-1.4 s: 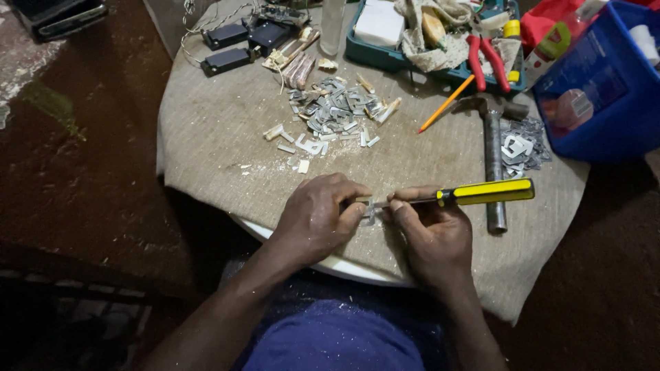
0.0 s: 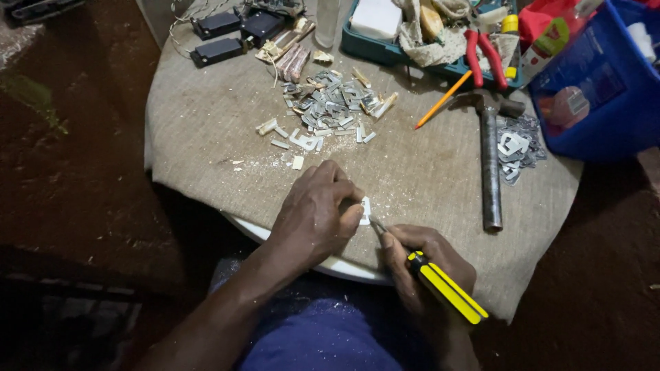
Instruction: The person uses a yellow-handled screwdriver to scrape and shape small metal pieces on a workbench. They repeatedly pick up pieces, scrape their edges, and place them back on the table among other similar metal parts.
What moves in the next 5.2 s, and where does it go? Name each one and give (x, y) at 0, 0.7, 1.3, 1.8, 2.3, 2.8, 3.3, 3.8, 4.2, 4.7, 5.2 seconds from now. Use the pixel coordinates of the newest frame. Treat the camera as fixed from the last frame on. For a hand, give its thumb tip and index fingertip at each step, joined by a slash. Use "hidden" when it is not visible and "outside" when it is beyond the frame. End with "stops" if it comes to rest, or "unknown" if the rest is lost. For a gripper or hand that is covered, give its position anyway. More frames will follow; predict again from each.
yellow-handled screwdriver: (428, 272) (427, 254) (425, 250) (423, 248) (471, 260) (472, 263) (463, 263) (439, 268) (422, 264) (416, 266) (423, 258)
small E-shaped metal plate: (365, 211) (366, 211) (364, 211) (364, 212) (366, 209) (365, 212) (355, 202) (351, 208) (357, 214) stops
left hand: (357, 208)/(360, 202) (360, 208)/(361, 199) (357, 207)/(359, 200) (356, 208)/(360, 200) (366, 225)/(365, 196) (366, 233)/(361, 205) (347, 179)/(352, 167) (352, 199)/(366, 181) (350, 200)/(350, 198) (352, 220)/(353, 204) (354, 222)/(353, 208)
right hand: (387, 238)/(388, 235) (390, 223)/(389, 229) (390, 221)/(387, 223) (390, 220)/(387, 223) (435, 218)/(433, 221) (432, 223)/(432, 223) (418, 225)/(424, 223) (398, 238)/(400, 237) (385, 234)/(387, 231) (380, 236)/(380, 234) (387, 232)/(384, 237)

